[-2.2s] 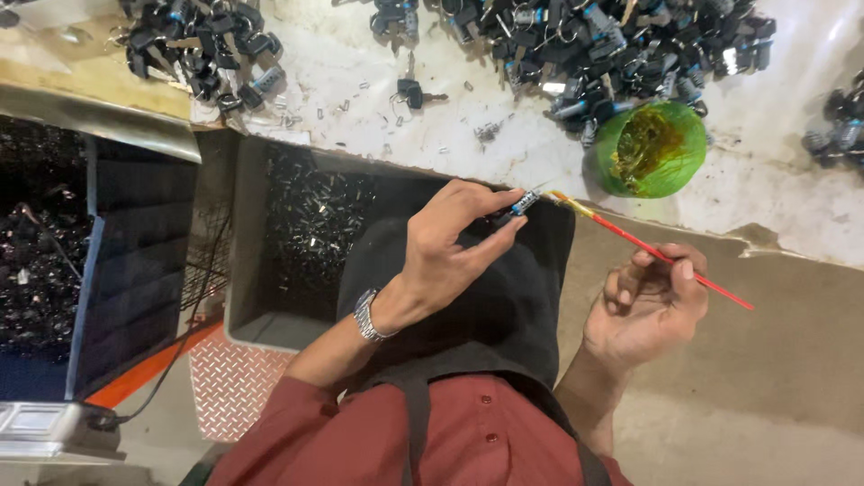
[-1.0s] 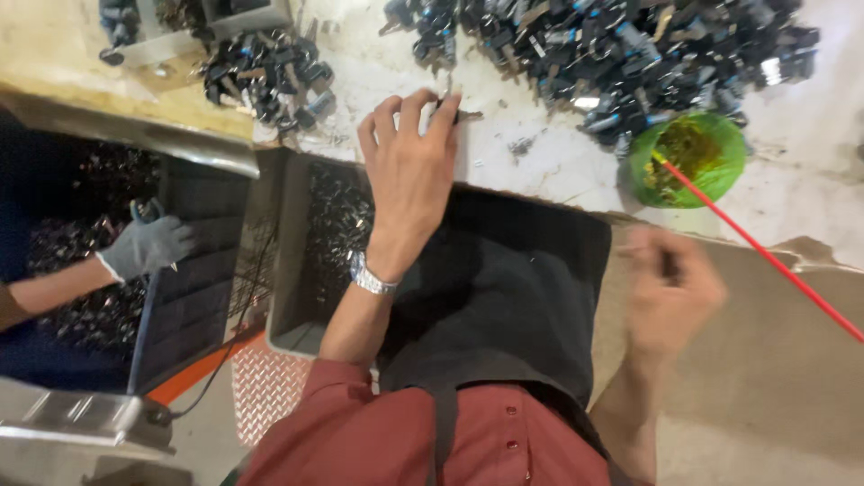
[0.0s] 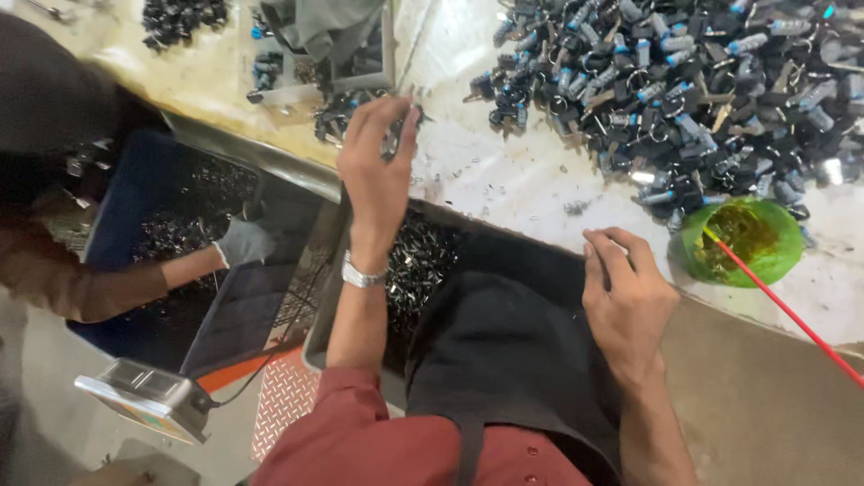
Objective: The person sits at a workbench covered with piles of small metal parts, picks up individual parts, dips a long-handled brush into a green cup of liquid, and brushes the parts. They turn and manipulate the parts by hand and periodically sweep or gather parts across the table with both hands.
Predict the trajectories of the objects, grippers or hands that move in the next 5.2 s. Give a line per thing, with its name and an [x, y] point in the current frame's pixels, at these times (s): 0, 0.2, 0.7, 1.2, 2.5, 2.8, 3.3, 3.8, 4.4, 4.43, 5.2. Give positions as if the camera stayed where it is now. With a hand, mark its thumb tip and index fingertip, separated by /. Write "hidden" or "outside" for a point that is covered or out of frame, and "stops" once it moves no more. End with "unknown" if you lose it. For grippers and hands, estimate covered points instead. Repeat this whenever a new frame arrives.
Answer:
long red-handled brush: [786, 309] [786, 309] [786, 309] [786, 309] [786, 309] [786, 309] [821, 354] [742, 354] [835, 328] stops
lock cylinder with black keys: hidden hidden hidden [515, 140] [616, 302] [605, 301] [591, 276] [604, 272] hidden hidden hidden
lock cylinder with black keys: hidden hidden hidden [536, 149] [529, 157] [529, 157] [529, 157] [529, 157] [529, 157] [529, 157] [515, 215]
left hand: [416, 121]/[409, 106] [415, 144]/[414, 130] [518, 173]/[516, 154] [525, 149]/[518, 133] [600, 312]/[602, 294] [593, 307]/[593, 293] [590, 286]/[592, 262] [603, 284]/[604, 256] [522, 204]/[511, 187] [528, 186]/[514, 170] [524, 226]/[513, 202]
right hand: [591, 247]/[590, 235] [596, 258]/[595, 243] [567, 264]/[565, 237] [606, 295]/[609, 283] [634, 307]/[648, 305] [674, 317]/[690, 321] outside/[836, 371] [807, 404]/[782, 377] [742, 317]/[721, 314] [710, 309]/[693, 309] [605, 243]/[611, 232]

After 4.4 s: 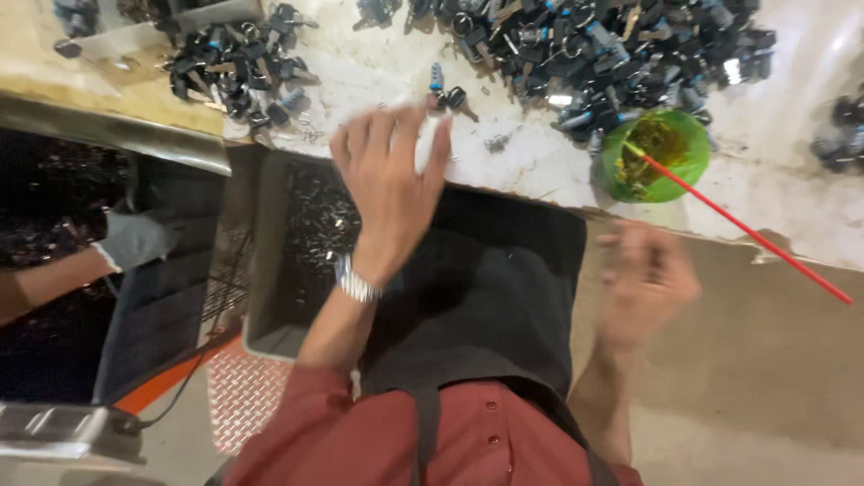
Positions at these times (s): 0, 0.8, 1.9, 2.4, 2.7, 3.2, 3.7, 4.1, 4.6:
long red-handled brush: [737, 223] [737, 223] [737, 223] [737, 223] [737, 223] [749, 242] [667, 255] [665, 267] [711, 215]
lock cylinder with black keys: [440, 92] [436, 161] [486, 200] [522, 227] [534, 228] [520, 212] [538, 212] [529, 217] hidden
left hand: [446, 126]/[428, 109] [448, 171]/[431, 147] [493, 216]/[483, 183] [521, 239]/[515, 213] [523, 242]/[522, 218] [507, 222]/[514, 194] [538, 224]/[537, 195] [538, 223]/[535, 192] [411, 200]/[403, 175]
right hand: [633, 225]/[618, 226] [532, 175]/[535, 163] [548, 187]/[547, 173] [541, 225]/[551, 219] [545, 235]/[558, 231] [741, 240]/[714, 224] [689, 271]/[673, 254] [686, 284]/[677, 264] [703, 215]/[691, 212]

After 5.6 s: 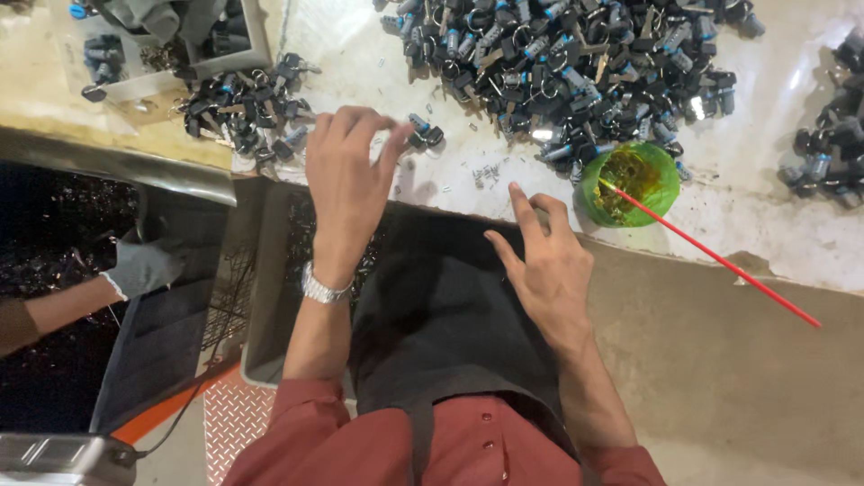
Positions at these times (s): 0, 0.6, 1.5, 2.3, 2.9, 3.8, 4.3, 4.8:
long red-handled brush: [709, 252] [709, 252] [709, 252] [709, 252] [712, 263] [654, 286] [696, 249] [683, 241]
lock cylinder with black keys: [424, 132] [419, 152] [448, 218] [519, 253] [508, 240] [522, 235] hidden hidden
heap of lock cylinders with keys: [567, 61] [567, 61] [567, 61] [567, 61] [567, 61] [567, 61] [567, 61] [578, 11]
left hand: [415, 136]/[396, 124] [425, 165]/[423, 135] [462, 231]/[453, 201] [508, 268]/[508, 245] [500, 254]/[504, 224] [519, 252]/[518, 223] [457, 184]/[456, 157] [471, 4]/outside
right hand: [490, 237]/[515, 187] [494, 238]/[508, 206] [495, 237]/[502, 200] [530, 258]/[541, 256] [705, 259]/[689, 247] [692, 296]/[672, 282] [674, 234]/[676, 222] [585, 267]/[583, 255]

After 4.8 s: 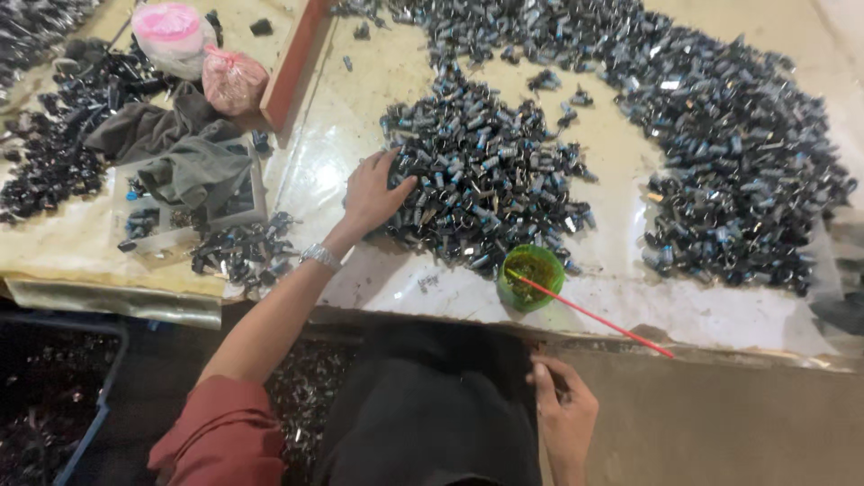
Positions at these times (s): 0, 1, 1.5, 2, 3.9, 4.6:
heap of lock cylinders with keys: [479, 175] [472, 180] [464, 186] [459, 195] [472, 187] [466, 174]
left hand: [414, 180]/[396, 148] [462, 69]/[449, 77] [493, 55]/[489, 70] [454, 113]/[464, 114] outside [438, 86]/[465, 78]
right hand: [538, 369]/[535, 359] [565, 114]/[577, 126] [493, 66]/[479, 81] [493, 125]/[472, 118] outside [544, 101]/[539, 76]

